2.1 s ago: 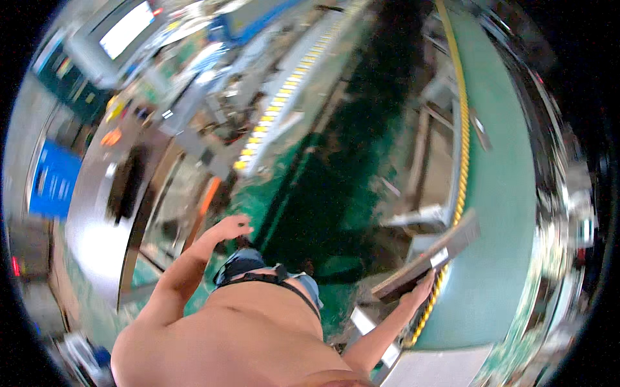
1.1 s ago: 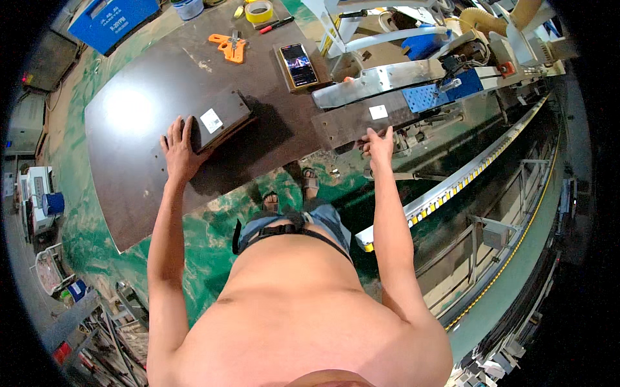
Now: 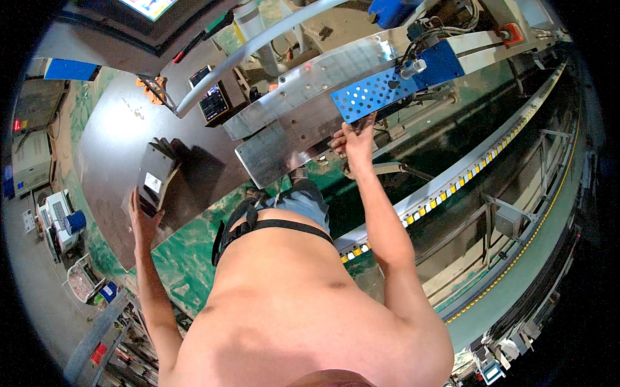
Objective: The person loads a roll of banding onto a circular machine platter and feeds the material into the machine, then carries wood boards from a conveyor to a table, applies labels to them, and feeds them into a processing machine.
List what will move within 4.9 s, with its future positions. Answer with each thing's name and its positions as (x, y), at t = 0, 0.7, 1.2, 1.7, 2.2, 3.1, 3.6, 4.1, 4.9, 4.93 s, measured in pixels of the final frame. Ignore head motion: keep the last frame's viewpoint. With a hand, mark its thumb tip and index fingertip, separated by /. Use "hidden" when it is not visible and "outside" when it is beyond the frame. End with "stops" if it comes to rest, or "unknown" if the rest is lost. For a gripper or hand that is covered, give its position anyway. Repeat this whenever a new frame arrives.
narrow dark wood board with white label: (153, 184) (297, 145) (302, 130) (301, 128) (296, 130) (307, 124) (378, 105) hidden hidden hidden
narrow dark wood board with white label: hidden (145, 183) (145, 183) (145, 183) (145, 183) (180, 188) (260, 160) (289, 140) stops
left hand: (161, 214)/(138, 187) (288, 166)/(276, 130) (170, 187)/(147, 158) (170, 185)/(147, 160) (171, 185)/(146, 163) (187, 205)/(166, 178) (258, 186)/(252, 149) (271, 147)/(253, 119) (174, 183)/(151, 163) (174, 183)/(151, 163)
right hand: (346, 125)/(370, 111) (347, 157)/(355, 143) (304, 151)/(334, 137) (304, 149)/(337, 135) (299, 151)/(331, 136) (313, 141)/(344, 130) (368, 113)/(390, 100) (330, 156)/(341, 141) (296, 157)/(329, 142) (296, 157)/(329, 142)

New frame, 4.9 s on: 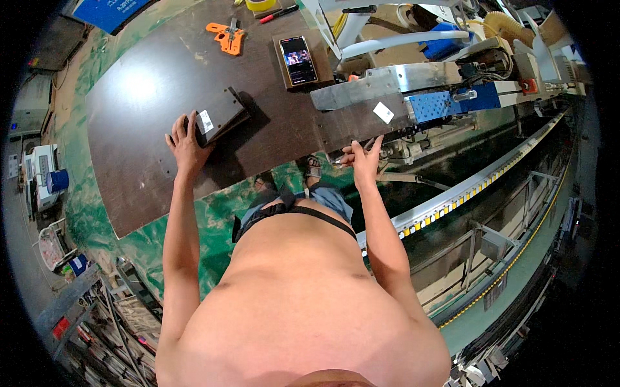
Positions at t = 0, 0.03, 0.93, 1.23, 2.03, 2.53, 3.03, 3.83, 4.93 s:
narrow dark wood board with white label: (363, 121) (363, 121) (360, 123) (366, 116) (414, 120) hidden hidden hidden hidden
narrow dark wood board with white label: hidden hidden hidden hidden hidden outside (305, 382) (324, 360) (375, 122)
left hand: (211, 143)/(196, 112) (211, 143)/(195, 112) (208, 142)/(191, 113) (201, 146)/(187, 115) (195, 139)/(178, 109) (193, 120)/(180, 101) (250, 158)/(253, 141) (231, 160)/(227, 135) (208, 141)/(199, 113)
right hand: (357, 142)/(382, 137) (357, 142)/(382, 138) (353, 140)/(379, 138) (367, 134)/(389, 133) (424, 120)/(430, 118) (350, 301)/(351, 296) (301, 369)/(299, 371) (326, 356)/(326, 351) (369, 138)/(389, 134)

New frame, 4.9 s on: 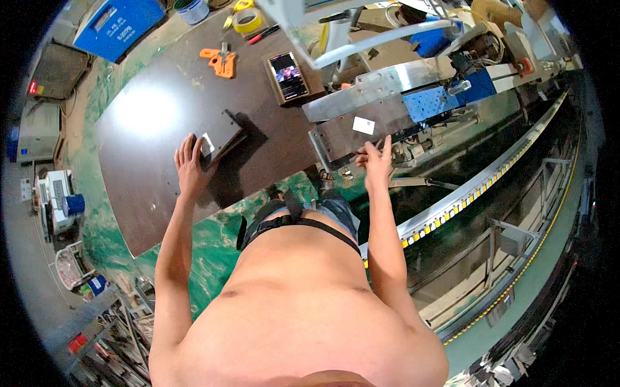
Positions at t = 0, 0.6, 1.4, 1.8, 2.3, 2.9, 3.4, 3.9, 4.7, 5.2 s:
narrow dark wood board with white label: (364, 128) (415, 110) hidden hidden hidden hidden hidden hidden hidden hidden
narrow dark wood board with white label: (208, 147) (208, 147) (363, 142) (363, 129) (366, 128) (366, 128) (360, 127) (412, 125) hidden hidden
narrow dark wood board with white label: hidden hidden (203, 154) (203, 154) (207, 151) (219, 156) (223, 158) (244, 165) (370, 132) (365, 127)
left hand: (214, 163)/(202, 137) (200, 179)/(189, 144) (356, 164)/(358, 132) (271, 143)/(253, 115) (216, 169)/(201, 132) (223, 178)/(210, 139) (222, 182)/(207, 144) (239, 189)/(228, 152) (321, 141)/(315, 109) (238, 186)/(215, 152)
right hand: (368, 145)/(390, 138) (374, 140)/(398, 134) (435, 130)/(444, 127) (362, 151)/(381, 141) (368, 145)/(390, 141) (371, 143)/(392, 137) (363, 144)/(387, 138) (405, 126)/(422, 116) (381, 157)/(394, 150) (370, 144)/(392, 139)

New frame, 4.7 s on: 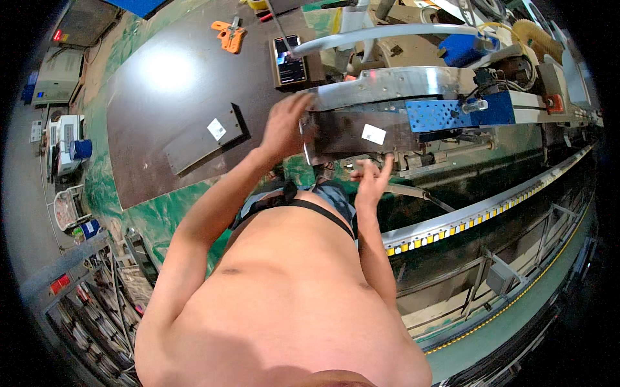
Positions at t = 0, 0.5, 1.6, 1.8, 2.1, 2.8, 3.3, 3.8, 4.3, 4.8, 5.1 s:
narrow dark wood board with white label: (358, 132) (361, 125) (360, 125) (358, 128) (378, 121) hidden hidden hidden hidden hidden hidden
narrow dark wood board with white label: (203, 138) (203, 138) (203, 138) (203, 138) (203, 138) (341, 138) (358, 124) (361, 126) (359, 127) (359, 125) (378, 122)
left hand: (312, 130)/(311, 97) (227, 159)/(211, 122) (222, 159)/(205, 122) (212, 160)/(202, 122) (200, 164)/(199, 127) (323, 158)/(340, 125) (265, 138)/(258, 110) (233, 175)/(212, 136) (232, 175)/(212, 134) (227, 177)/(207, 134) (222, 179)/(202, 135)
right hand: (372, 160)/(391, 155) (364, 144)/(392, 143) (358, 144)/(388, 144) (354, 144)/(385, 143) (381, 136)/(407, 138) (440, 135)/(455, 133) (348, 148)/(374, 142) (355, 147)/(384, 144) (353, 147)/(385, 143) (348, 147)/(379, 146) (373, 142)/(401, 142)

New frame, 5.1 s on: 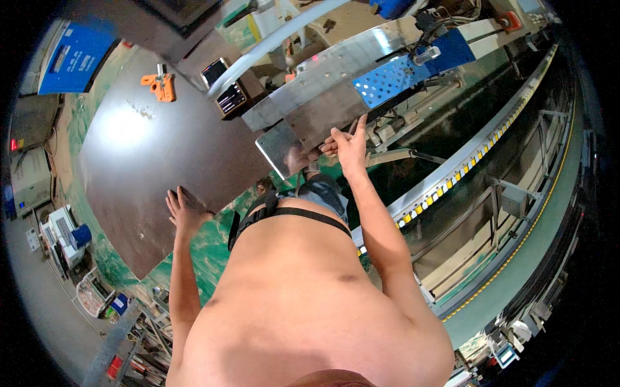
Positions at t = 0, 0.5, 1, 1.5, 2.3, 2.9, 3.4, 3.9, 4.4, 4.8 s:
narrow dark wood board with white label: (334, 109) (392, 101) hidden hidden hidden hidden hidden hidden hidden hidden
large dark wood panel with two slots: hidden hidden hidden outside outside (370, 383) (377, 282) (340, 171) (372, 153) (413, 135)
left hand: (213, 219)/(178, 187) (210, 219)/(176, 188) (210, 207)/(181, 179) (288, 237)/(292, 227) (340, 353)/(343, 341) (359, 360)/(362, 346) (337, 253)/(339, 243) (286, 169)/(288, 164) (292, 157)/(297, 154) (335, 131)/(340, 135)
right hand: (337, 130)/(366, 118) (382, 103)/(401, 86) (399, 167)/(397, 158) (355, 315)/(358, 309) (311, 363)/(309, 364) (347, 372)/(346, 365) (415, 290)/(407, 285) (404, 155)/(407, 160) (405, 122)/(403, 136) (431, 104)/(427, 117)

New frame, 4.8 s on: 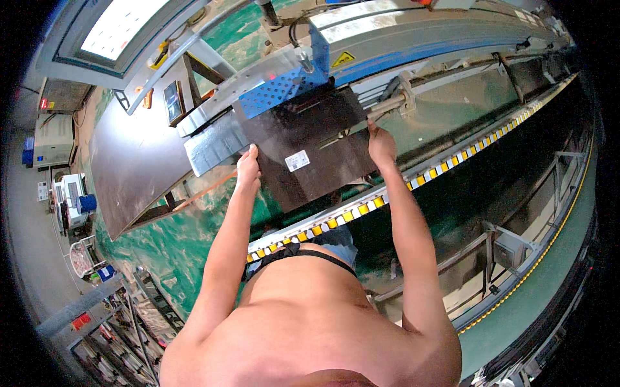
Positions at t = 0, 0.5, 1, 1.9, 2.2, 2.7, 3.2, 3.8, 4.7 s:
large dark wood panel with two slots: (305, 145) (364, 128) (526, 74) stops
large dark wood panel with two slots: (271, 384) (271, 384) (271, 384) (262, 362) (260, 358) (329, 323) (260, 184) (277, 155) (359, 128)
left hand: (255, 142)/(263, 147) (307, 120)/(309, 124) (354, 188)/(362, 191) (264, 359)/(262, 349) (259, 373)/(271, 362) (283, 321)/(286, 312) (220, 177)/(232, 176) (228, 162)/(233, 160) (303, 117)/(307, 118)
right hand: (372, 121)/(375, 137) (433, 159)/(433, 159) (300, 362)/(300, 359) (245, 358)/(247, 363) (233, 367)/(234, 359) (311, 371)/(308, 360) (332, 185)/(346, 197) (339, 139)/(349, 158) (415, 126)/(418, 128)

